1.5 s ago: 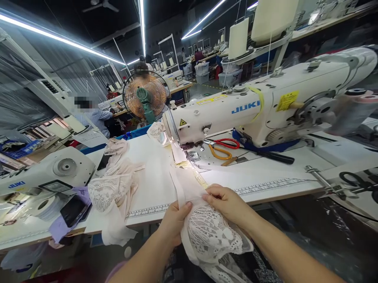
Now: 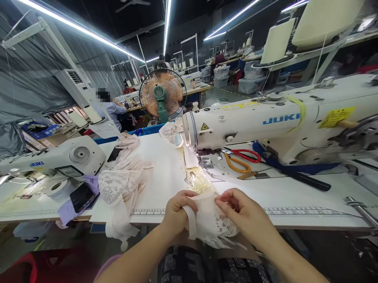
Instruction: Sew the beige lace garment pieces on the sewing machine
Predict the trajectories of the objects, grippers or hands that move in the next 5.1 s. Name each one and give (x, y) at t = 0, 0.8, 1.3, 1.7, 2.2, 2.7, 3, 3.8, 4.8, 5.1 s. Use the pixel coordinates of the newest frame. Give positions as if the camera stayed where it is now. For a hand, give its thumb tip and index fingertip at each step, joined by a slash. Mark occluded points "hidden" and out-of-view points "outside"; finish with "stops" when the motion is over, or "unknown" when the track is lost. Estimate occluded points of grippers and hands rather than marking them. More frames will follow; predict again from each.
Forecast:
beige lace bra piece: (208, 219) (205, 209) (205, 204) (203, 205) (202, 201) (201, 201) (202, 201) (204, 201) (204, 203) (199, 203)
left hand: (194, 207)/(197, 213) (182, 193)/(195, 193) (185, 191)/(199, 183) (200, 174)/(195, 179) (201, 178)/(196, 178) (201, 175)/(193, 179) (199, 176)/(194, 179) (197, 175)/(192, 180) (198, 177)/(195, 181) (194, 177)/(192, 179)
right hand: (217, 200)/(222, 203) (199, 172)/(200, 175) (200, 176)/(198, 173) (201, 178)/(198, 170) (201, 174)/(201, 169) (198, 174)/(198, 170) (200, 175)/(199, 170) (200, 174)/(201, 171) (200, 174)/(201, 172) (202, 188)/(200, 176)

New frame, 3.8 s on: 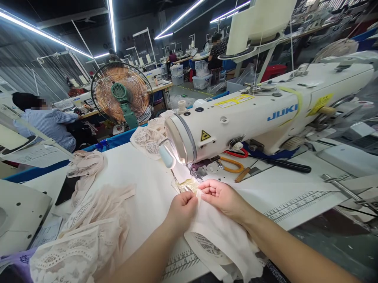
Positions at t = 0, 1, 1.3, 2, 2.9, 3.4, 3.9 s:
beige lace bra piece: (220, 237) (220, 239) (216, 244) (216, 246) (207, 239) (211, 230) (213, 223)
right hand: (201, 195)/(199, 189) (201, 195)/(200, 190) (213, 220)/(201, 198) (268, 282)/(263, 274) (179, 189)/(172, 177) unknown

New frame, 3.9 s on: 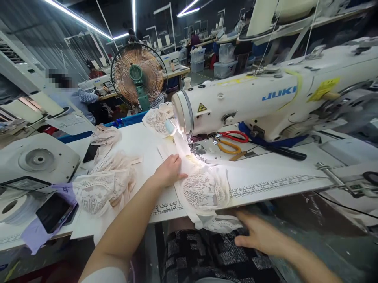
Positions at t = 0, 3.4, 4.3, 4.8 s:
beige lace bra piece: (202, 187) (203, 191) (203, 187) (192, 185)
left hand: (185, 176)/(181, 160) (196, 172)/(192, 156) (200, 171)/(196, 173) (198, 168)/(197, 165)

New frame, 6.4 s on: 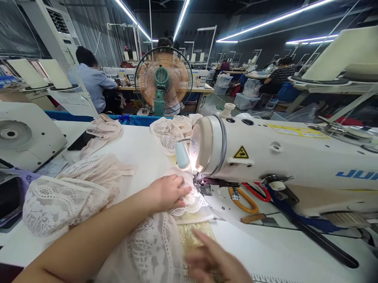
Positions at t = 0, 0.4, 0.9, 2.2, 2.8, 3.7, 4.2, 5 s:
beige lace bra piece: (165, 228) (161, 243) (168, 245) (164, 225) (165, 218) (153, 216) (157, 214) (162, 216)
left hand: (185, 205)/(190, 191) (183, 226)/(194, 219) (196, 219)/(190, 223) (190, 199)/(193, 199) (184, 185)/(188, 183) (173, 206)/(171, 205) (179, 203)/(176, 201) (177, 196)/(186, 198)
right hand: (198, 262)/(192, 225) (211, 221)/(203, 220) (208, 221)/(199, 220) (209, 223)/(197, 210) (209, 223)/(197, 212) (195, 240)/(189, 230) (160, 273)/(159, 250) (233, 219)/(226, 216)

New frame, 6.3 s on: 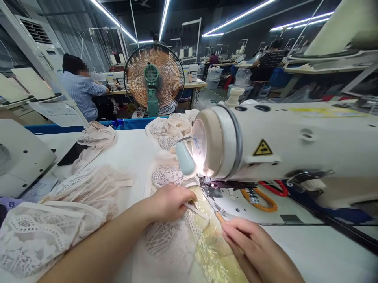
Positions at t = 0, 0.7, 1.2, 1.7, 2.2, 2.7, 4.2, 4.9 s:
beige lace bra piece: (167, 230) (167, 228) (167, 227) (167, 226) (167, 226) (167, 227) (180, 223) (181, 226)
wooden-handled metal tool: hidden (212, 207) (213, 210) (209, 214) (212, 209) (213, 219) (331, 235) (326, 247)
left hand: (183, 204)/(194, 206) (182, 206)/(194, 206) (182, 206)/(193, 206) (182, 205)/(193, 207) (183, 206)/(193, 207) (182, 206)/(194, 206) (183, 190)/(197, 189) (181, 189)/(197, 186)

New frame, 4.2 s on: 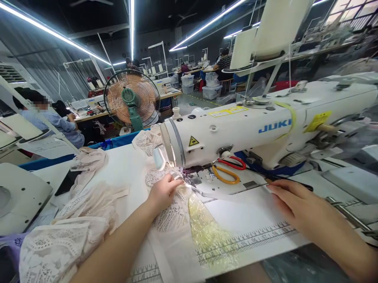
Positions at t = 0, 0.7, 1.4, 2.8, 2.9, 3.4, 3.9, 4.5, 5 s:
beige lace bra piece: (172, 214) (172, 215) (183, 220) (182, 211) (182, 211) (188, 208) (180, 194) (179, 192) (172, 183)
wooden-handled metal tool: (272, 189) (266, 196) stops
left hand: (170, 187)/(182, 183) (168, 187)/(180, 181) (179, 199)/(184, 193) (183, 192)/(185, 184) (182, 191)/(184, 185) (193, 232)/(186, 197) (177, 204)/(172, 182) (176, 201)/(174, 179) (176, 196)/(180, 201)
right hand: (273, 192)/(264, 187) (194, 237)/(189, 246) (214, 229)/(201, 229) (206, 210)/(193, 206) (205, 209)/(192, 205) (216, 219)/(198, 215) (207, 207)/(192, 203) (205, 207)/(190, 201) (198, 205)/(184, 192)

